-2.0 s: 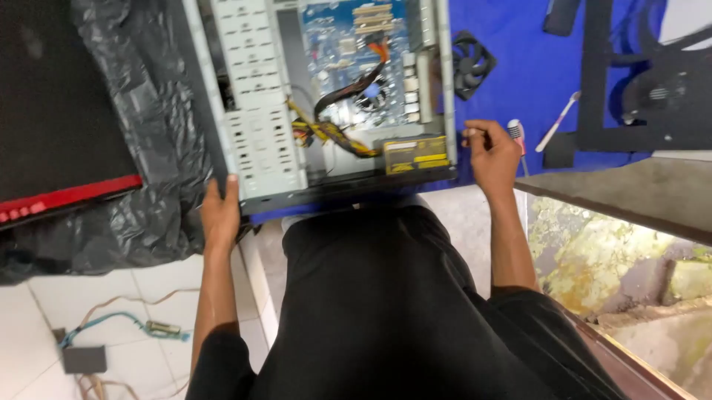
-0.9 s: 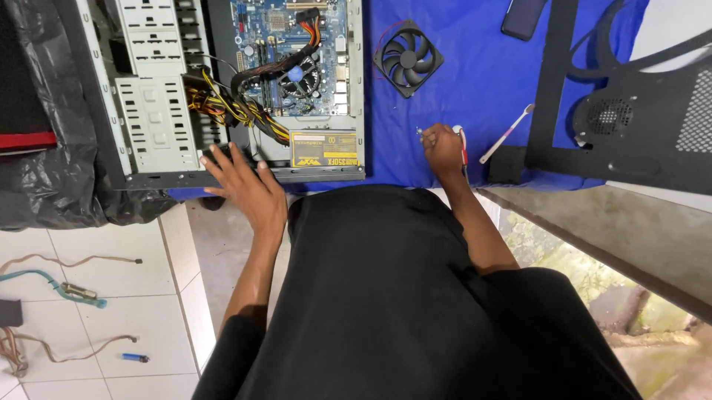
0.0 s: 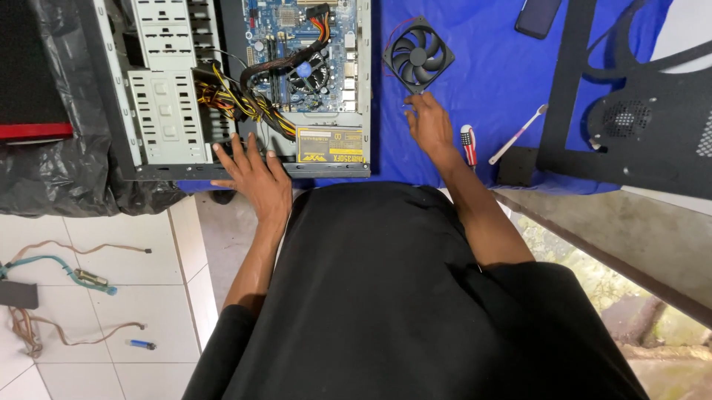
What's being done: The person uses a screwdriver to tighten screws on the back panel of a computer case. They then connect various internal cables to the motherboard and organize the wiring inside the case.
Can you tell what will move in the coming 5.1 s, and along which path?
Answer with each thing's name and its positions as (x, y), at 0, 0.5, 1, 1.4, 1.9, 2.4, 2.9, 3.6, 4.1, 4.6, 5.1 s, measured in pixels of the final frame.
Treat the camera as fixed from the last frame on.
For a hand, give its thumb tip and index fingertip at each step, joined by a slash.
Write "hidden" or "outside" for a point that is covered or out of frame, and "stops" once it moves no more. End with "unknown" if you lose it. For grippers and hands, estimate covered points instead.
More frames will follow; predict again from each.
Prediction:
red and white flag-pattern screwdriver: (469, 150) (469, 150) (469, 150) (469, 150) (469, 150) (469, 150) (467, 147) (389, 127) (256, 152) (226, 152) (172, 141)
small silver screw: hidden hidden hidden hidden (371, 162) hidden hidden (248, 151) (170, 149) (167, 153) (162, 138)
left hand: (268, 144)/(248, 134) (278, 149)/(255, 132) (281, 147)/(258, 130) (285, 151)/(261, 132) (375, 159)/(382, 147) (358, 143)/(382, 141) (364, 166)/(380, 150) (254, 154)/(256, 146) (176, 147)/(192, 144) (165, 153)/(181, 139) (154, 140)/(173, 126)
right hand: (407, 112)/(406, 103) (442, 119)/(441, 117) (439, 137)/(438, 134) (429, 137)/(432, 135) (374, 164)/(374, 155) (369, 166)/(353, 166) (457, 149)/(475, 130) (407, 113)/(433, 91) (272, 146)/(311, 120) (242, 150)/(285, 126) (190, 139)/(233, 115)

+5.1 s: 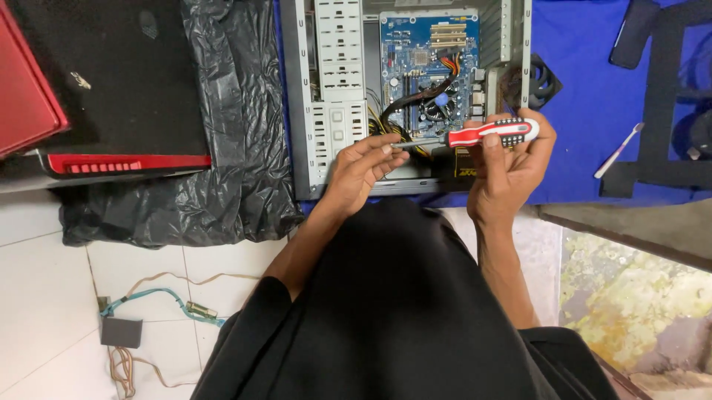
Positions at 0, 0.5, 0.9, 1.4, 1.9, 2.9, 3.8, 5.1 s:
red and white flag-pattern screwdriver: (471, 137) (454, 135) (432, 142) (415, 144) (374, 158) (344, 167) stops
small silver screw: (390, 147) (381, 147) (371, 153) (355, 150) hidden hidden hidden hidden
left hand: (389, 148)/(397, 137) (380, 150)/(387, 138) (370, 157)/(372, 142) (358, 157)/(361, 140) (332, 162)/(339, 157) (340, 171)/(347, 169) (355, 174)/(346, 164) (358, 168)/(343, 165)
right hand: (493, 133)/(526, 112) (475, 131)/(512, 109) (447, 139)/(488, 110) (431, 142)/(459, 117) (381, 164)/(393, 136) (354, 174)/(345, 147) (350, 173)/(343, 137) (344, 170)/(346, 150)

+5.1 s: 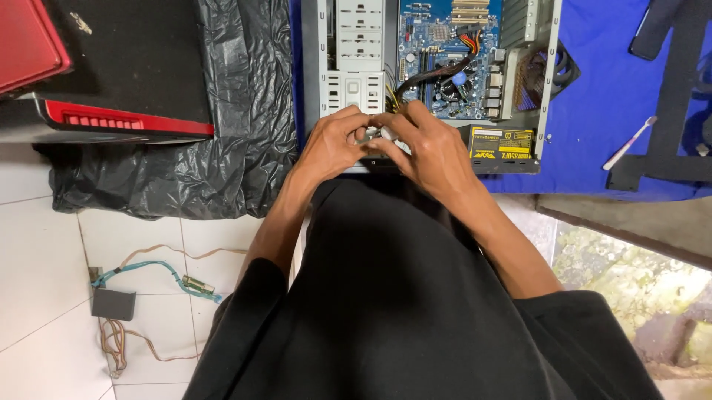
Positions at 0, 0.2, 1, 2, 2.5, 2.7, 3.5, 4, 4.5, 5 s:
left hand: (381, 144)/(366, 140) (372, 143)/(370, 134) (369, 139)/(374, 133) (371, 148)/(369, 137) (372, 147)/(362, 140) (371, 145)/(372, 129) (308, 119)/(302, 112) stops
right hand: (374, 141)/(377, 121) (377, 143)/(373, 123) (373, 144)/(365, 122) (366, 145)/(373, 121) (363, 149)/(369, 116) (370, 143)/(379, 117) (373, 152)/(359, 116) (378, 147)/(366, 117) (374, 147)/(372, 122) (373, 153)/(371, 124)

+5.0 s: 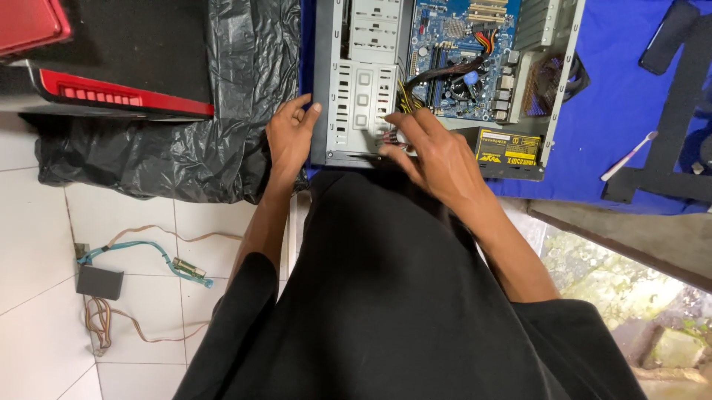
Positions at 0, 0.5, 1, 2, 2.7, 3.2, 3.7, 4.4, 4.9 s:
red and white flag-pattern screwdriver: (393, 137) (396, 131) (397, 133) (384, 139) (382, 131) (391, 129) (389, 131) (388, 131) (465, 133)
left hand: (316, 104)/(309, 98) (324, 110)/(315, 88) (391, 146)/(397, 125) (371, 145)/(369, 146) (374, 142)/(370, 145) (379, 142)/(376, 142) (376, 141)/(371, 144) (375, 139)/(379, 139) (339, 102)/(346, 84)
right hand: (386, 150)/(387, 120) (386, 143)/(397, 118) (399, 143)/(403, 132) (386, 152)/(387, 140) (389, 148)/(390, 135) (387, 136)/(399, 124) (383, 133)/(403, 126) (380, 140)/(403, 133) (499, 147)/(502, 123)

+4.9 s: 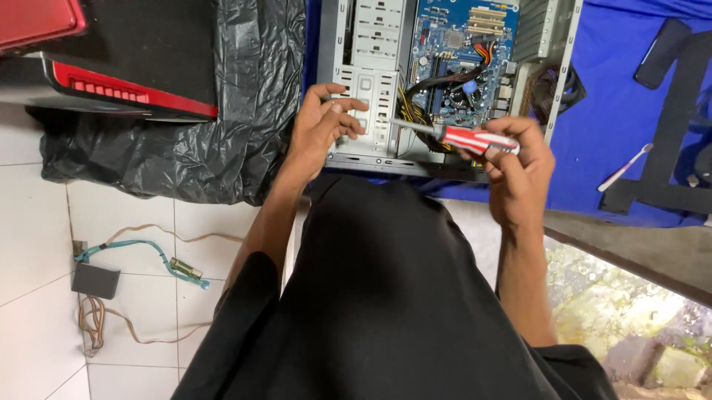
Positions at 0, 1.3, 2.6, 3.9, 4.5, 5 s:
red and white flag-pattern screwdriver: (458, 137) (441, 133) (368, 143) (333, 138) stops
small silver screw: (337, 108) (368, 117) hidden hidden hidden hidden
left hand: (336, 104)/(344, 88) (365, 120)/(368, 110) (318, 139)/(307, 135) (341, 152)/(334, 122) (344, 142)/(336, 123) (345, 146)/(344, 136)
right hand: (491, 151)/(494, 128) (471, 145)/(470, 128) (364, 153)/(369, 130) (328, 154)/(327, 123) (331, 146)/(336, 131) (332, 148)/(341, 131)

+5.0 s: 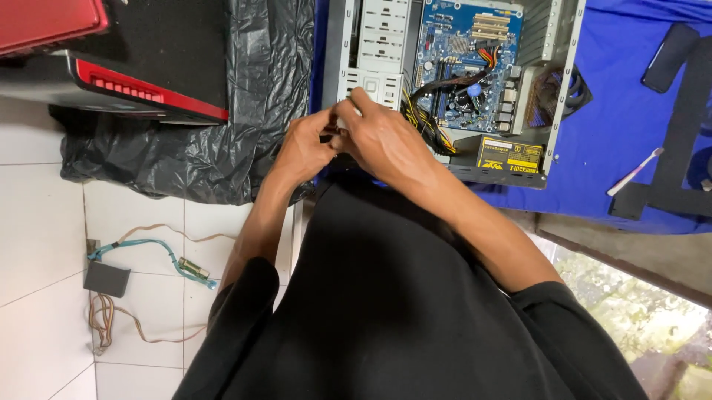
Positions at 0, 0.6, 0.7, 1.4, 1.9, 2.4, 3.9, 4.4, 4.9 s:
red and white flag-pattern screwdriver: (339, 129) (346, 131) (345, 132) (342, 138) (346, 132) (332, 112) (486, 129) (549, 168) (616, 153)
left hand: (351, 140)/(350, 131) (338, 150)/(351, 139) (340, 149)/(353, 131) (346, 146)/(349, 133) (349, 144)/(346, 130) (349, 126)/(340, 105) (497, 123)/(488, 128) (564, 174)/(544, 164) (613, 175)/(620, 163)
right hand: (339, 141)/(348, 123) (346, 137)/(356, 123) (356, 134)/(350, 126) (347, 139)/(341, 139) (352, 137)/(338, 132) (359, 120)/(348, 79) (553, 166)/(555, 160) (550, 154)/(553, 149) (610, 132)/(601, 118)

